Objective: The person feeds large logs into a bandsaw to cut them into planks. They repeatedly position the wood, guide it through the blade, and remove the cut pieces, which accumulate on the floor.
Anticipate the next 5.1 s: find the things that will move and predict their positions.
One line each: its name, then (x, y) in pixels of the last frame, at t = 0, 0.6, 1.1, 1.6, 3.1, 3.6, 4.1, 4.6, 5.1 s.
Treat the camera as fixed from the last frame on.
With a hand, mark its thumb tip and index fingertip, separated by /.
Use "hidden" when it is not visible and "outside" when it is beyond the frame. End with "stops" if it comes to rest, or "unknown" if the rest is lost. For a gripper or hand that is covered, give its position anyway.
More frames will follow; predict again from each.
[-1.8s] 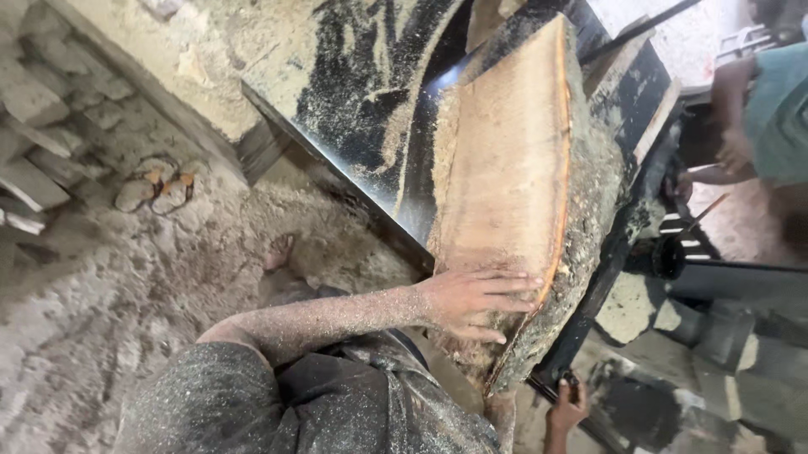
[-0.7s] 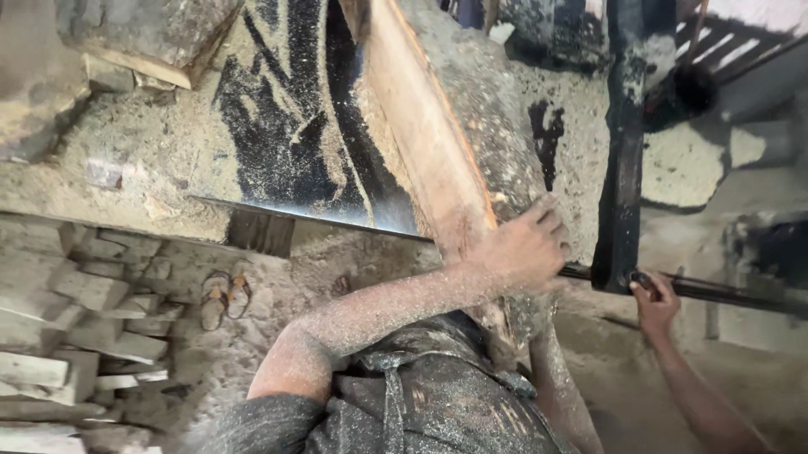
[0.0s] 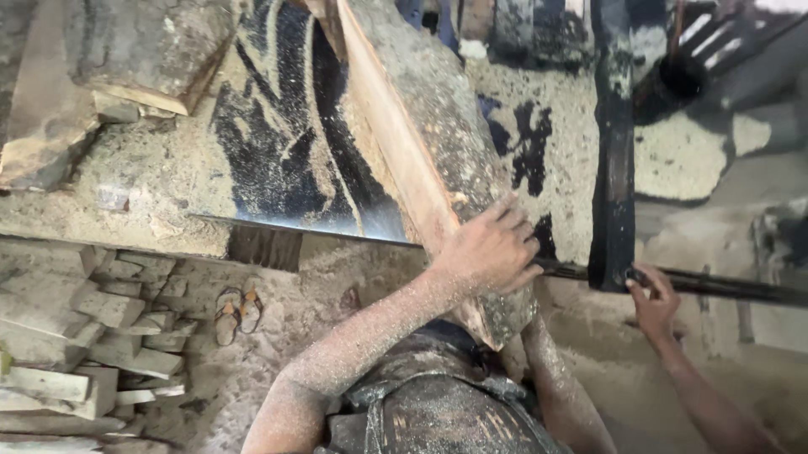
thick wood slab with dark knot: (427, 151) (431, 147) (348, 190) (337, 214) (328, 141) (335, 38) outside outside outside
left hand: (541, 275)/(513, 247) (547, 266)/(525, 243) (363, 313)/(330, 294) (300, 328)/(324, 317) (282, 297)/(295, 290) (285, 182)/(271, 192) (308, 33)/outside (299, 46)/(286, 6) (365, 185)/(348, 158)
right hand: (629, 276)/(635, 260) (624, 261)/(632, 246) (627, 267)/(633, 264) (442, 321)/(459, 323) (403, 314)/(396, 259) (377, 246)/(388, 185) (328, 74)/(349, 15) (337, 84)/(359, 42) (492, 203)/(500, 194)

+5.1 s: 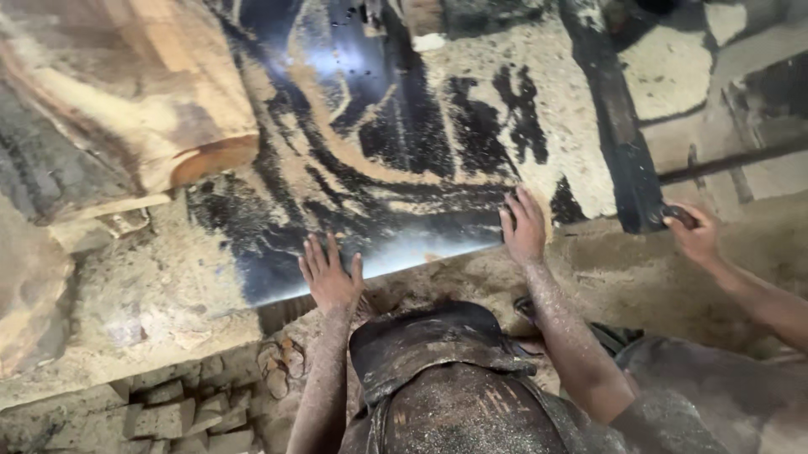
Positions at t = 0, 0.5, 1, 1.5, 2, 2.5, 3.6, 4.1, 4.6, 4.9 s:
thick pale slab with bark edge: hidden hidden hidden hidden hidden hidden hidden (420, 16) outside (429, 7)
left hand: (355, 251)/(325, 228) (401, 239)/(366, 211) (349, 236)/(331, 218) (309, 216)/(293, 202) (359, 230)/(345, 213) (362, 229)/(347, 214) (358, 232)/(344, 218) (364, 230)/(351, 218) (366, 226)/(355, 217) (381, 155)/(365, 149)
right hand: (499, 210)/(504, 193) (497, 207)/(503, 190) (489, 196)/(492, 182) (440, 205)/(446, 180) (457, 202)/(468, 174) (493, 200)/(496, 181) (485, 201)/(497, 178) (434, 77)/(450, 56) (410, 28)/outside (418, 33)/outside

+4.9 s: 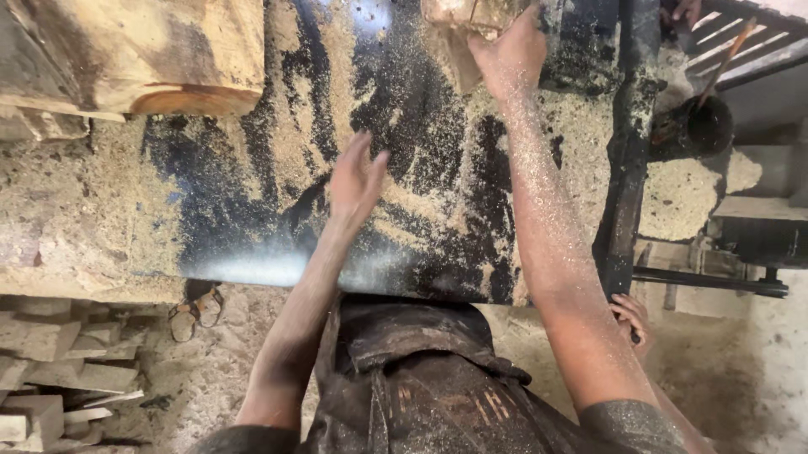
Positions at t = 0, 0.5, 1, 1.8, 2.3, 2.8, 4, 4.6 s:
thick pale slab with bark edge: (495, 13) (514, 5) outside (508, 21) (530, 26) (512, 53) (500, 70) (554, 99)
rounded bark-covered outer slab: (444, 10) outside outside outside outside (456, 35) (432, 75) (515, 23)
left hand: (384, 155)/(367, 136) (536, 29)/outside (530, 34)/outside (507, 72)/(438, 24) (530, 35)/outside (538, 78)/(478, 5) unknown
right hand: (471, 35)/(519, 5) (511, 32)/(514, 56) (494, 43)/(515, 42) (472, 82)/(517, 65) (443, 52)/(506, 24) (462, 58)/(495, 40) (475, 88)/(497, 78) outside

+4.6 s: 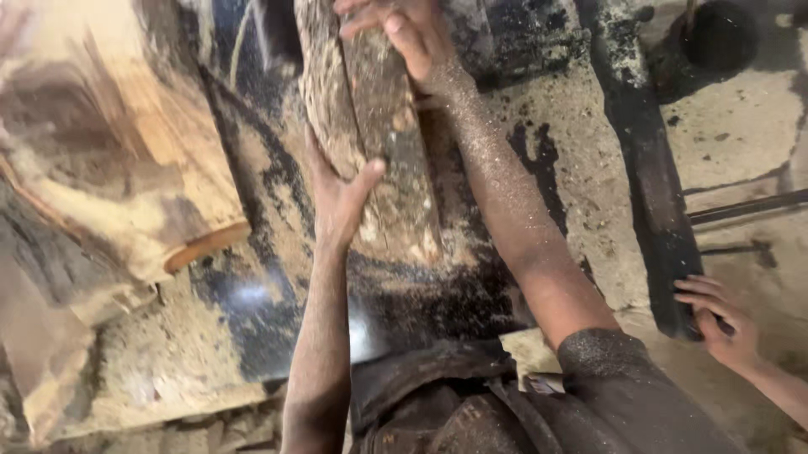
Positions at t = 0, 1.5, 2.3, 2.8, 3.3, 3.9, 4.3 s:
thick pale slab with bark edge: (389, 120) (405, 106) (461, 196) (488, 193) (436, 225) (482, 260) (445, 240)
rounded bark-covered outer slab: (328, 88) (348, 128) (397, 213) (335, 258) (308, 229) hidden hidden
left hand: (382, 160)/(300, 126) (395, 203)/(319, 166) (430, 310)/(344, 261) (339, 354)/(299, 330) (296, 297)/(268, 277) (401, 291)/(410, 271) (418, 305)/(469, 300)
right hand: (396, 16)/(352, 27) (456, 69)/(413, 88) (681, 246)/(670, 241) (674, 238)/(664, 239) (531, 240)/(493, 241) (549, 257)/(549, 237) (409, 338)/(493, 274)

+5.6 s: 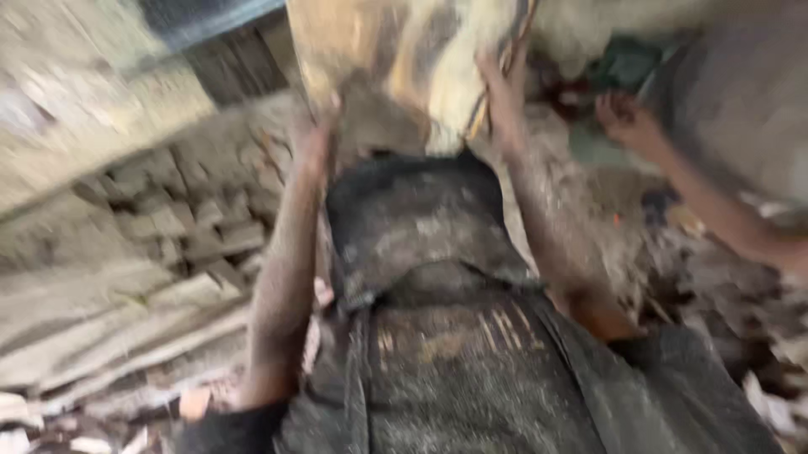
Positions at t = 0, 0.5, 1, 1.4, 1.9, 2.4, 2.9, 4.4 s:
thick pale slab with bark edge: (410, 44) (407, 35) outside outside outside outside outside outside
left hand: (330, 91)/(327, 91) (340, 94)/(320, 108) (320, 66)/(313, 72) outside outside outside (328, 36)/(316, 43) (321, 84)/(335, 86)
right hand: (484, 58)/(518, 24) (379, 89)/(411, 12) (498, 57)/(478, 47) outside outside outside (454, 27)/(437, 30) outside

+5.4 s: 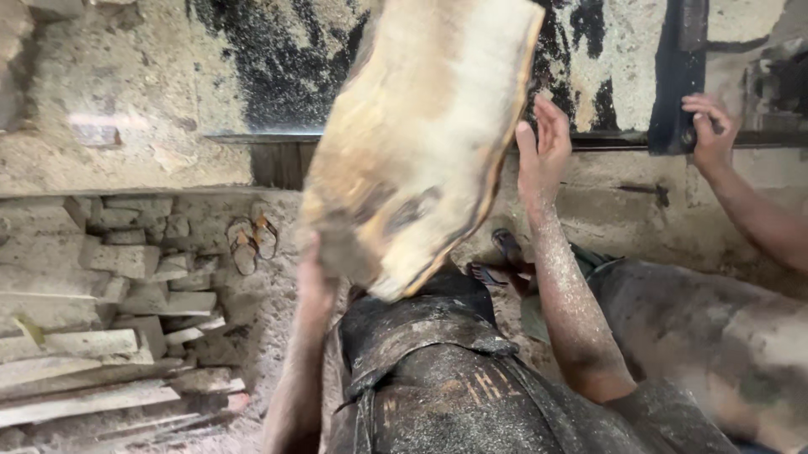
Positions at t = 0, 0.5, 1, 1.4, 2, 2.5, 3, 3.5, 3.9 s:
thick pale slab with bark edge: (423, 132) (338, 183) (332, 174) (257, 88) outside outside outside stops
left hand: (314, 237)/(328, 231) (224, 308)/(244, 297) (204, 298)/(233, 298) (85, 270)/(116, 256) outside outside (327, 94)/(293, 67) (347, 52)/(309, 24) outside
right hand: (518, 121)/(537, 95) (423, 55)/(434, 50) (427, 2)/(423, 31) outside unknown

